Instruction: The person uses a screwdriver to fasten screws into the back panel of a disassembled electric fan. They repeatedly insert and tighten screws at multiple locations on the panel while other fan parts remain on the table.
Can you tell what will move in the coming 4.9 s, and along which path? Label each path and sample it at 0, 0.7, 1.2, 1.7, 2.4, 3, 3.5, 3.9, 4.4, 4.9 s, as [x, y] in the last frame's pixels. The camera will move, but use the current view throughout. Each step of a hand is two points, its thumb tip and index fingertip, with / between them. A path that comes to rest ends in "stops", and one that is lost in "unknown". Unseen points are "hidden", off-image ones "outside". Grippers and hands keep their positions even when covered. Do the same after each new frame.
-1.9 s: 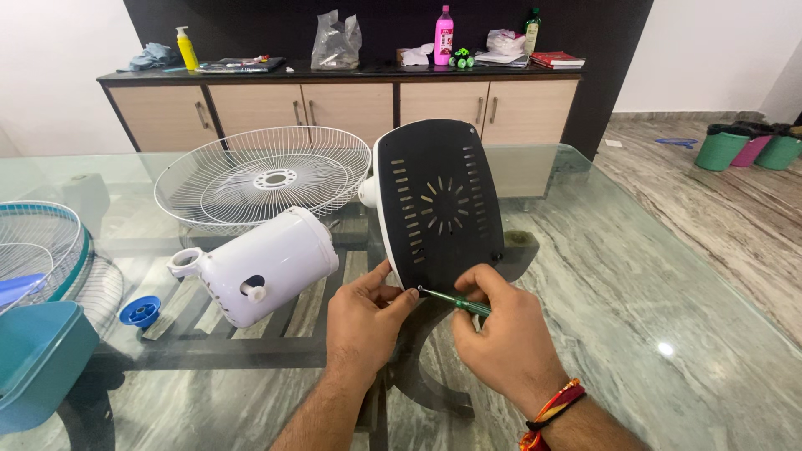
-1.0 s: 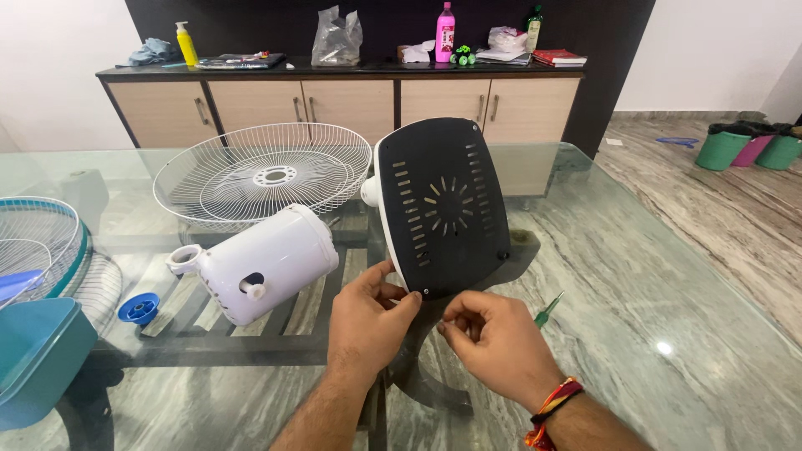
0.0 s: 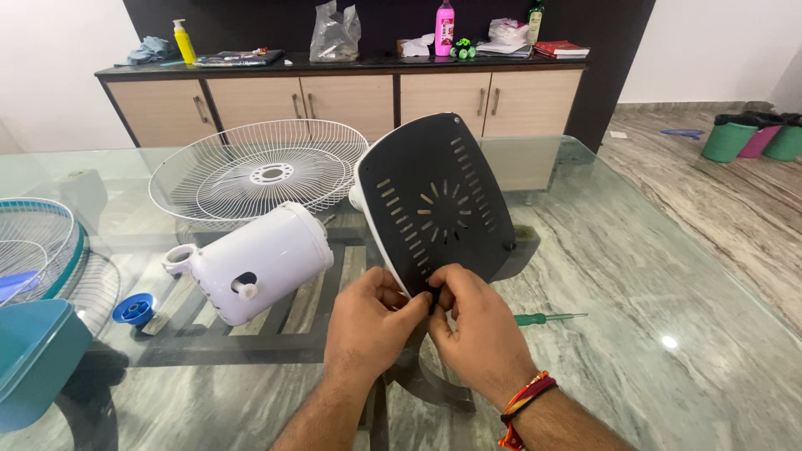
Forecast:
green-handled screwdriver: [536, 318] [486, 285] [442, 295] [439, 295] [442, 292] [448, 296] [448, 296] [444, 301] [433, 299] [439, 296]
small silver screw: [432, 296] [415, 287] stops
left hand: [421, 299]/[404, 295] [401, 291]/[380, 261] [403, 288]/[388, 262] [403, 289]/[391, 263] stops
right hand: [437, 312]/[435, 285] [471, 291]/[470, 282] [448, 296]/[460, 283] [445, 301]/[456, 286] [446, 298]/[457, 283] [462, 305]/[473, 290] [460, 305]/[471, 291] [453, 313]/[462, 300] [445, 314]/[447, 294] [446, 304]/[450, 299]

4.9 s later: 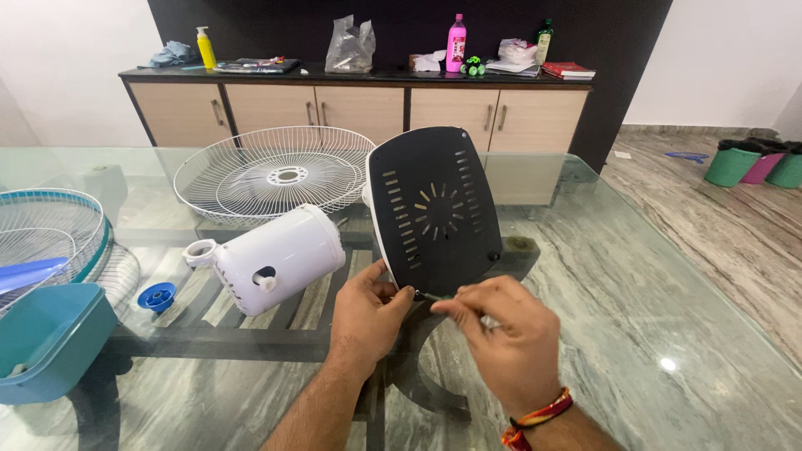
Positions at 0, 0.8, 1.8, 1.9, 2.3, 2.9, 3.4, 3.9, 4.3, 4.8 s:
green-handled screwdriver: [440, 298] [461, 303] [440, 311] [434, 308] [431, 300] [433, 300] [422, 294] [437, 293] [450, 298] [470, 330]
right hand: [446, 308]/[450, 304] [459, 310]/[455, 308] [436, 316]/[438, 321] [435, 312]/[436, 316] [444, 301]/[436, 321] [428, 302]/[441, 309] [428, 298]/[428, 295] [431, 302]/[436, 295] [448, 305]/[454, 297] [478, 339]/[470, 318]

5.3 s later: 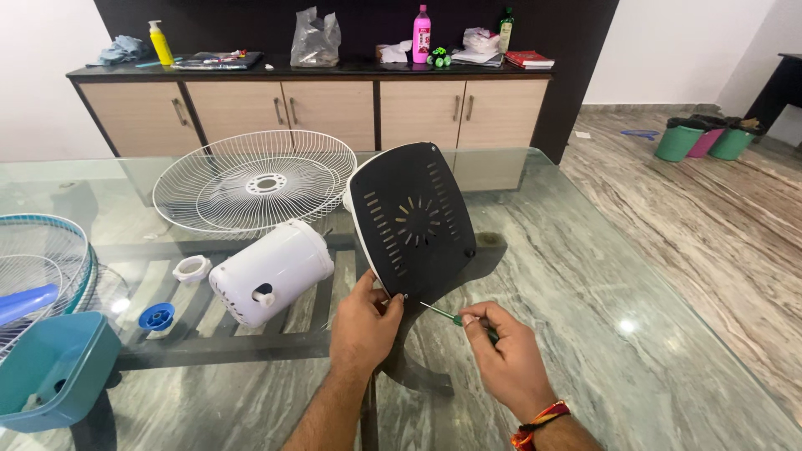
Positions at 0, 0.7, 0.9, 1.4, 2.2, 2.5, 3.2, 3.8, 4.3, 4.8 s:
green-handled screwdriver: [459, 319] [447, 315] [446, 316] [443, 322] [435, 313] [434, 304] stops
left hand: [398, 299]/[381, 268] [404, 303]/[384, 280] stops
right hand: [466, 320]/[459, 317] [451, 323]/[450, 322] [449, 324]/[448, 323] [443, 330]/[441, 319] [439, 311]/[447, 341] [439, 299]/[443, 328] [428, 307]/[439, 312] [427, 301]/[428, 298] [423, 306]/[429, 294] [428, 301]/[431, 293]

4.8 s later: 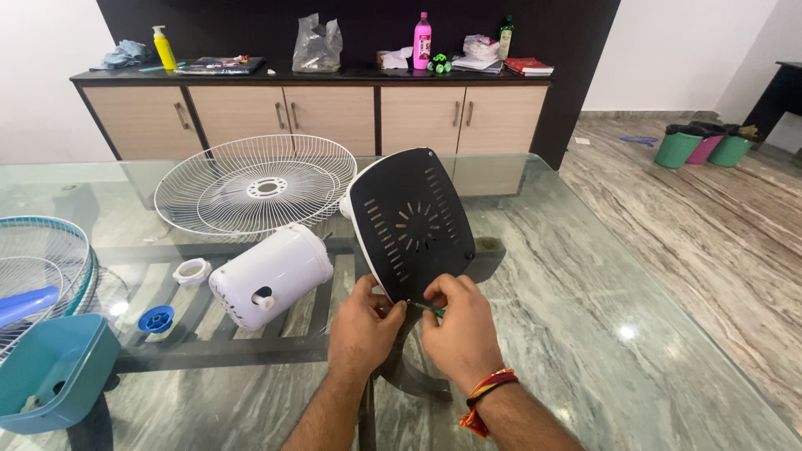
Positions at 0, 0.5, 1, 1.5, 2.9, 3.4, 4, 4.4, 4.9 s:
green-handled screwdriver: [436, 312] [435, 312] [436, 313] [437, 314] [500, 318] stops
white fan base with black vented panel: [410, 224] [411, 224] [411, 223] [412, 222] [422, 216] [421, 213] stops
small silver screw: [409, 302] [409, 302] [409, 302] [409, 302] [407, 295] [405, 290] stops
left hand: [403, 306]/[384, 283] [402, 306]/[384, 282] [402, 304]/[384, 280] [402, 304]/[384, 281] [398, 296]/[392, 262] [398, 290]/[390, 261] stops
right hand: [425, 306]/[428, 298] [422, 308]/[426, 293] [420, 311]/[428, 297] [426, 310]/[439, 310] [411, 299]/[417, 295] [406, 295]/[414, 296] stops

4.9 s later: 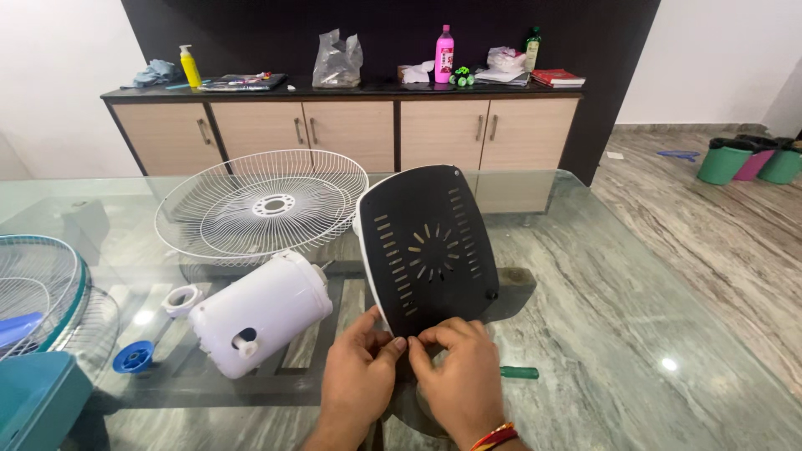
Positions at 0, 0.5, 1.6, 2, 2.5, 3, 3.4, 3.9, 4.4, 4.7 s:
right hand: [412, 342]/[421, 342] [421, 356]/[429, 348] [423, 352]/[429, 350] [421, 352]/[427, 350] [422, 354]/[430, 356] [421, 354]/[428, 354] stops

